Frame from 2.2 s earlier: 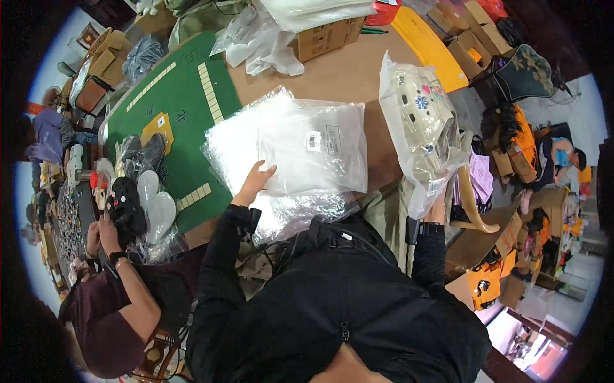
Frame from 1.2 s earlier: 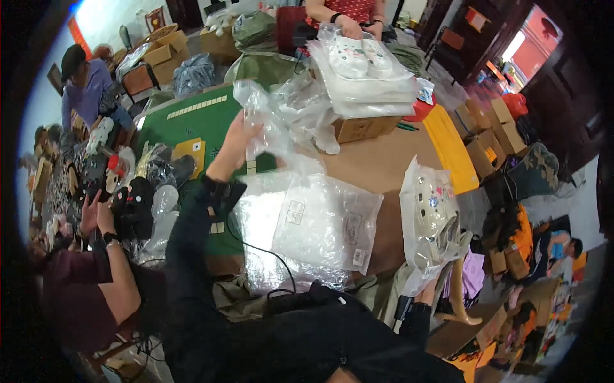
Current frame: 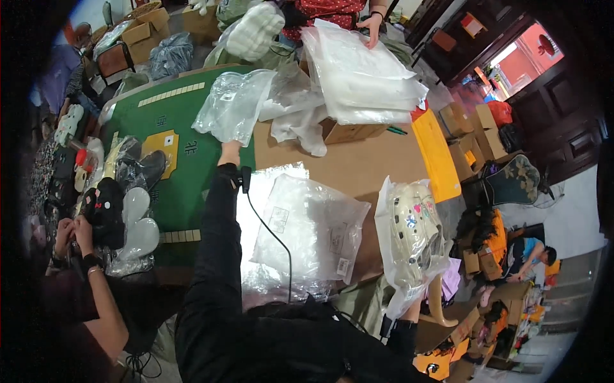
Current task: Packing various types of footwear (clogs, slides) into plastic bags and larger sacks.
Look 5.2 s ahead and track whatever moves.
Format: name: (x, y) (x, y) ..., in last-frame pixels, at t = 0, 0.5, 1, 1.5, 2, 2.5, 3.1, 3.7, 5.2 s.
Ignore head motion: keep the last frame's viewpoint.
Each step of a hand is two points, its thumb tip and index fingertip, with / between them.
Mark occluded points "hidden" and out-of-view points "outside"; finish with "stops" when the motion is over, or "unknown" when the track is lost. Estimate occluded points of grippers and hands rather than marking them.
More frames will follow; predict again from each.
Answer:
bagged cream clogs with charms: hidden (400, 230) (425, 259) (377, 244) (293, 222) (284, 225) (280, 229) stops
clear plastic bag with barcode label: (233, 105) (235, 107) (235, 107) (235, 107) (235, 107) (235, 107) (235, 107) (235, 107) (237, 117)
clear plastic bag with barcode label: (312, 228) (311, 228) (344, 221) (348, 210) (351, 200) stops
crumpled frosted plastic bag: (288, 94) (288, 94) (288, 94) (288, 94) (288, 94) (288, 94) (288, 94) (290, 91) (238, 92)
left hand: (241, 151)/(238, 144) (271, 231)/(262, 210) (309, 200)/(328, 200) (333, 254)/(339, 235) (263, 246)/(284, 247) (263, 272)/(264, 270) (256, 272)/(250, 264) (241, 283)/(241, 277) (225, 295)/(227, 292)

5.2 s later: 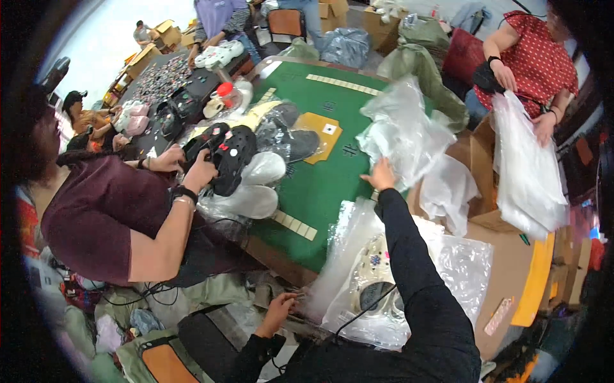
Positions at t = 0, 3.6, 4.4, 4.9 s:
bagged cream clogs with charms: (376, 278) (376, 278) (402, 308) outside
right hand: (358, 175)/(375, 157) (452, 273)/(460, 258) (453, 328)/(449, 317) outside

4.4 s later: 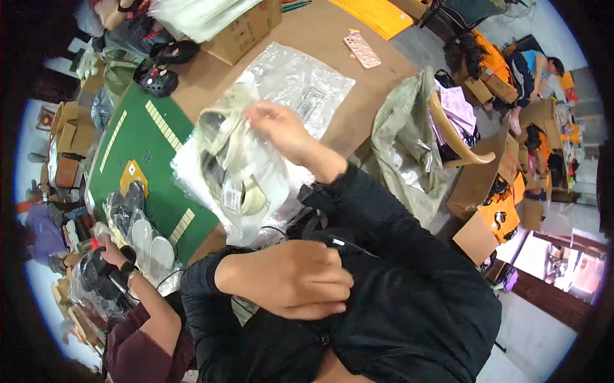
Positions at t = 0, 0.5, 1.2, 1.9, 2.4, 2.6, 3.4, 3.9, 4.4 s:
bagged cream clogs with charms: (233, 161) (435, 148) (439, 200) (410, 172) hidden hidden hidden hidden hidden
green woven sack: (408, 148) (408, 148) (400, 150) (409, 156) (404, 120) stops
pair of black slides: hidden hidden (187, 131) (187, 131) (187, 131) (187, 131) (190, 122) (230, 135) (250, 140)
left hand: (335, 305)/(340, 296) (375, 205)/(385, 192) (373, 185)/(368, 181) (394, 190)/(394, 188) (264, 180)/(255, 169) (234, 188)/(215, 185) (222, 194)/(222, 192) (202, 201)/(193, 204) (258, 208)/(252, 195)
right hand: (255, 114)/(250, 115) (472, 167)/(458, 153) (471, 210)/(462, 204) (392, 182)/(389, 178) (318, 135)/(316, 124) (238, 152)/(227, 139) (192, 111)/(190, 109) (236, 118)/(222, 121) (263, 150)/(256, 147)

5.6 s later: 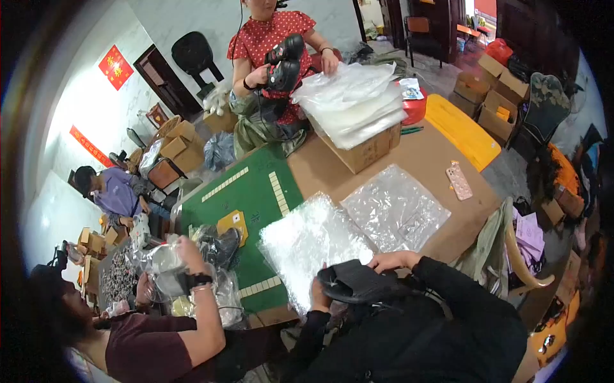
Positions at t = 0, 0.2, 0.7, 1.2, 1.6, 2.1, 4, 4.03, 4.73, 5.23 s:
pair of black slides: (360, 282) (358, 283) (371, 266) (372, 257) (357, 259) (340, 248) (338, 335) (338, 334) (345, 334) (332, 341)
thin clear plastic bag: (312, 251) (316, 249) (319, 253) (318, 257) (322, 257) (337, 255) (331, 334) (331, 334) (338, 335) (329, 344)
olive woven sack: (305, 334) (305, 334) (305, 334) (305, 334) (305, 334) (305, 334) (323, 350) (322, 349) (329, 355) (315, 363)
left hand: (329, 280)/(329, 272) (325, 274)/(325, 266) (326, 275)/(320, 265) (340, 272)/(333, 262) (341, 276)/(340, 256) (363, 283)/(365, 264) (355, 363)/(346, 360) (357, 364)/(347, 363) outside outside
right hand: (374, 276)/(365, 276) (366, 275)/(363, 280) (371, 266)/(373, 262) (364, 274)/(363, 266) (356, 271)/(351, 263) (341, 261)/(333, 247) (316, 332)/(314, 334) (318, 331)/(317, 332) (330, 333)/(333, 335) (309, 330)/(311, 332)

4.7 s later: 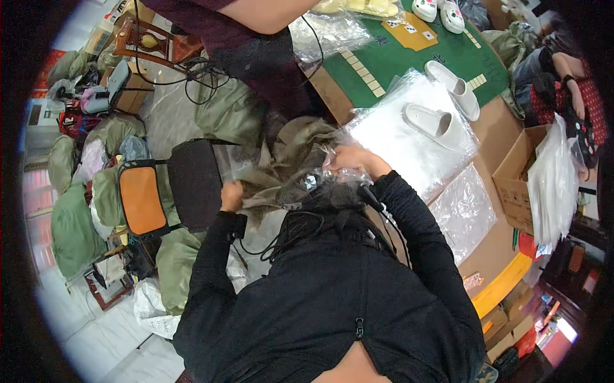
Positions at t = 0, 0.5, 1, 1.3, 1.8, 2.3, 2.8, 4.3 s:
pair of black slides: (331, 187) (317, 172) (319, 174) (304, 175) hidden hidden hidden hidden
thin clear plastic bag: (329, 179) (312, 169) (321, 168) (305, 172) hidden hidden hidden hidden
olive woven sack: (286, 161) (278, 155) (265, 162) (266, 161) (281, 158) (320, 150) (326, 131) (326, 131)
pair of white slides: (444, 109) (444, 109) (444, 109) (444, 109) (444, 109) (444, 109) (445, 106) (479, 130)
left hand: (240, 184)/(241, 185) (231, 156)/(239, 171) (194, 163)/(213, 175) (201, 161)/(219, 178) (228, 145)/(234, 169) (330, 126)/(319, 119) (361, 167)/(379, 154) (367, 162)/(371, 155)
right hand: (330, 169)/(328, 172) (327, 143)/(324, 146) (323, 163)/(322, 164) (303, 152)/(310, 139) (318, 199)/(314, 185) (368, 160)/(370, 152) (438, 128)/(446, 122) (493, 143)/(494, 143)

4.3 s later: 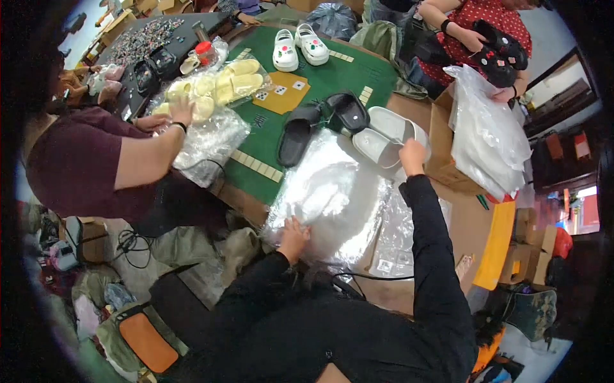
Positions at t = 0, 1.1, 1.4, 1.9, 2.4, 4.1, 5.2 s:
pair of white slides: (389, 142) (358, 207) (354, 215) (348, 266) (355, 273) (344, 272) (374, 259)
left hand: (305, 236)/(306, 226) (301, 239)/(308, 226) (308, 250)/(322, 240) (336, 239)/(345, 224) (338, 217)/(342, 215) (335, 224)/(335, 220) (343, 231)/(350, 226)
right hand: (406, 147)/(407, 146) (345, 224)/(352, 211) (356, 231)/(360, 221) (364, 276)/(363, 268) (371, 282)/(370, 277) (361, 279)/(359, 273) (380, 272)/(381, 269)

